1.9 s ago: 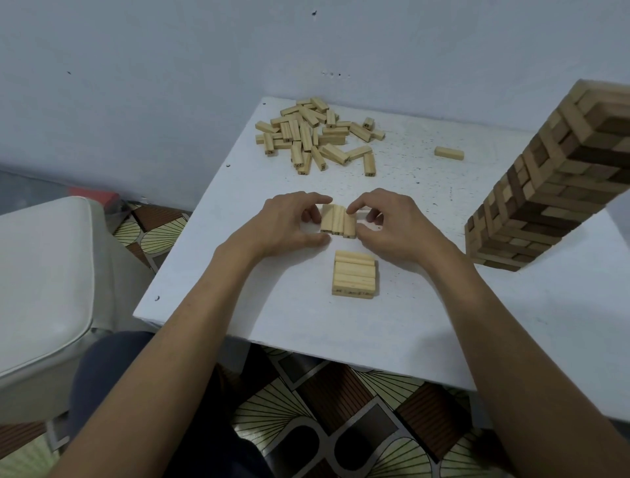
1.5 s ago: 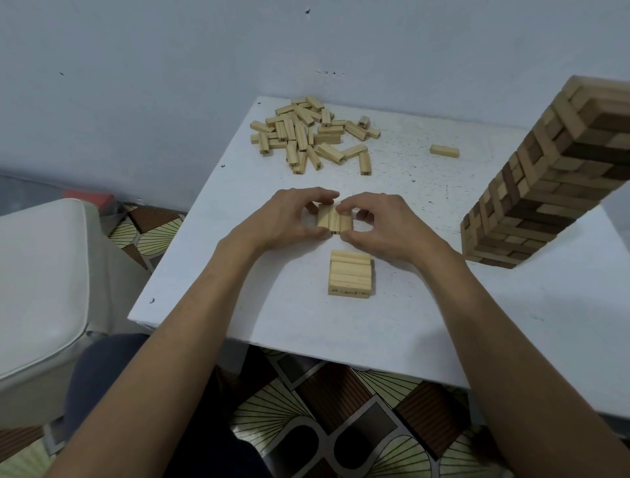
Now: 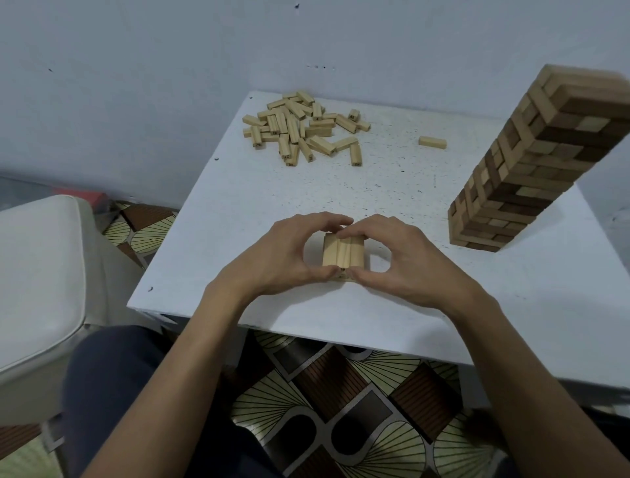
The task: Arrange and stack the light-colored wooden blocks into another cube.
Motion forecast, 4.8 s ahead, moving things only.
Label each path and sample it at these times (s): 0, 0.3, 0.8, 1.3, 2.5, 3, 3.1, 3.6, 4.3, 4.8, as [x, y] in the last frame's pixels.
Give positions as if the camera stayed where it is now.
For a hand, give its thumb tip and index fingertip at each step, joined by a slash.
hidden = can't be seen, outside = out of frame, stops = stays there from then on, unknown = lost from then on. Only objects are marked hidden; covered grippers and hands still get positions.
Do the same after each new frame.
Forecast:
row of three light wooden blocks: hidden hidden hidden hidden hidden [308, 196] [310, 204] [321, 203] stops
left hand: [340, 270]/[350, 219] [342, 274]/[349, 220] [345, 278]/[352, 219] [344, 280]/[350, 205] [287, 146]/[287, 146] [279, 170]/[284, 165] [284, 187]/[290, 183] [304, 209]/[304, 201] [320, 224]/[315, 201] [324, 216]/[313, 187]
right hand: [350, 270]/[337, 234] [350, 273]/[338, 232] [347, 277]/[336, 234] [345, 280]/[336, 220] [316, 148]/[322, 150] [318, 183]/[318, 192] [320, 193]/[322, 202] [347, 199]/[339, 189] [335, 211]/[332, 199] [335, 214]/[337, 181]

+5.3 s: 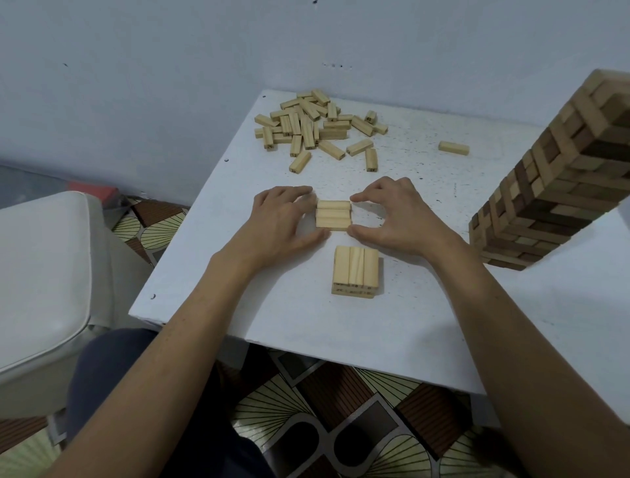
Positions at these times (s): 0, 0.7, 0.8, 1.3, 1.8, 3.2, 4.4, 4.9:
row of three light wooden blocks: [334, 215] [332, 215] [333, 215] [332, 214] [340, 209] [358, 261] stops
left hand: [328, 229]/[315, 202] [320, 223]/[310, 196] [320, 223]/[310, 196] [325, 228]/[314, 176] [328, 226]/[325, 155] [354, 286]/[351, 195] [327, 241]/[322, 208] [334, 252]/[338, 229]
right hand: [347, 224]/[351, 192] [343, 225]/[346, 194] [343, 225]/[346, 193] [343, 226]/[346, 197] [354, 225]/[356, 191] [369, 289]/[374, 228] [409, 255]/[406, 219] [398, 264]/[386, 236]

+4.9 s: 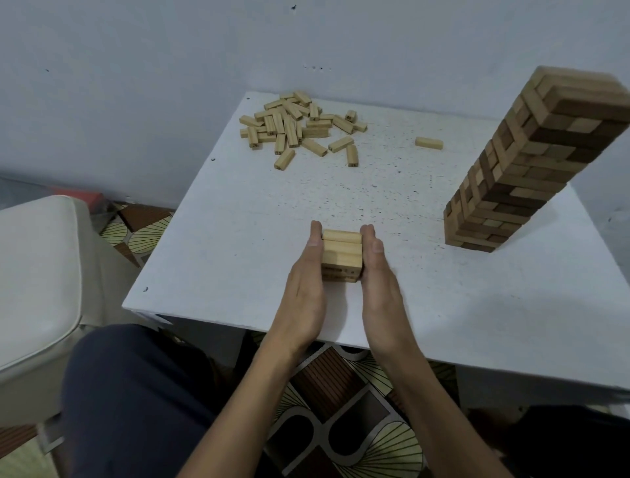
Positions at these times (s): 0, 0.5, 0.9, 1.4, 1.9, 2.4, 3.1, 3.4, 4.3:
row of three light wooden blocks: hidden hidden hidden [351, 149] [350, 154] [346, 156] [343, 203] stops
left hand: [317, 237]/[322, 219] [322, 241]/[319, 220] [313, 227]/[302, 207] [286, 165]/[283, 156] [286, 156]/[291, 146] [289, 158]/[294, 148] [324, 191]/[331, 190] [335, 214]/[336, 192] [331, 209]/[320, 180]
right hand: [375, 244]/[366, 223] [373, 249]/[364, 222] [385, 220]/[377, 205] [347, 151]/[356, 150] [364, 154]/[353, 139] [348, 163]/[348, 151] [347, 213]/[350, 193] [341, 213]/[352, 197] [347, 213]/[363, 182]

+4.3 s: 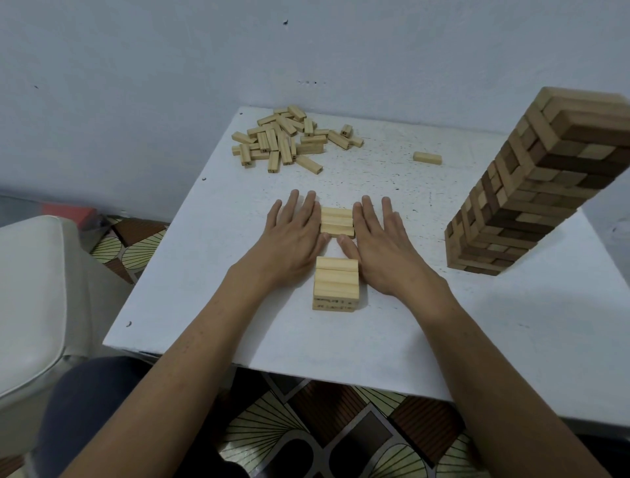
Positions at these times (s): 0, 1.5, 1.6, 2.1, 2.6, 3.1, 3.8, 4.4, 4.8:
row of three light wooden blocks: [337, 222] [337, 223] [337, 223] [338, 224] [339, 269] [333, 240] [326, 219] [328, 221] [331, 224]
left hand: [326, 232]/[315, 200] [328, 236]/[319, 173] [326, 236]/[319, 169] [325, 241]/[325, 166] [322, 290]/[330, 208] [326, 266]/[322, 195] [335, 235]/[317, 199] [322, 235]/[326, 198] [325, 240]/[332, 199]
right hand: [343, 235]/[359, 202] [346, 234]/[347, 187] [346, 235]/[347, 187] [348, 240]/[347, 178] [350, 291]/[349, 219] [350, 254]/[344, 208] [348, 222]/[340, 221] [331, 238]/[330, 209] [332, 238]/[328, 208]

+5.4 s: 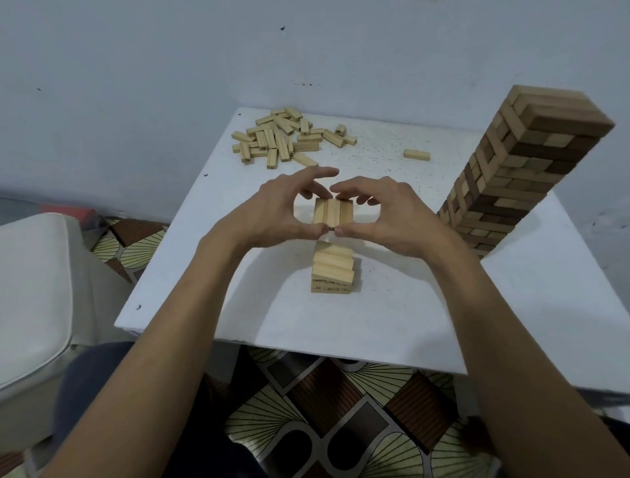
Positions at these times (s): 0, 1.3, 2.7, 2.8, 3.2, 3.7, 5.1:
row of three light wooden blocks: [333, 212] [335, 258] stops
left hand: [326, 230]/[335, 170] [326, 285]/[327, 213] [309, 252]/[314, 234] [311, 252]/[313, 233] [334, 277]/[307, 213] [326, 284]/[324, 214] [324, 293]/[324, 216]
right hand: [334, 231]/[330, 188] [344, 290]/[343, 241] [365, 256]/[351, 236] [360, 254]/[348, 237] [355, 279]/[374, 218] [343, 287]/[340, 243] [342, 294]/[336, 249]

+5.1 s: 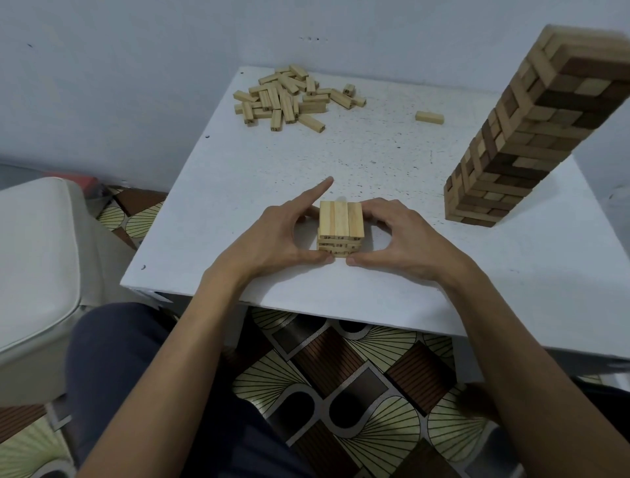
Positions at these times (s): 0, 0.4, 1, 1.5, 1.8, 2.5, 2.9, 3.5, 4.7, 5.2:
light wooden block: [311, 122] [311, 122] [311, 122] [311, 122] [311, 122] [311, 118] [315, 120] [321, 119] [233, 243] [235, 242]
pair of light wooden blocks: hidden hidden hidden hidden [286, 104] [286, 104] [284, 89] [297, 106] [230, 225] [233, 226]
left hand: [329, 257]/[330, 178] [334, 254]/[330, 172] [336, 252]/[333, 172] [342, 250]/[330, 169] [312, 172]/[307, 145] [298, 110]/[298, 97] [294, 101]/[296, 102] [295, 116]/[296, 95] [221, 224]/[229, 220] [228, 250]/[220, 229]
right hand: [347, 257]/[342, 212] [346, 256]/[345, 210] [345, 256]/[345, 210] [345, 250]/[355, 184] [373, 150]/[360, 141] [318, 130]/[310, 127] [328, 125]/[325, 127] [341, 124]/[335, 125] [253, 241]/[250, 239] [249, 246]/[244, 232]

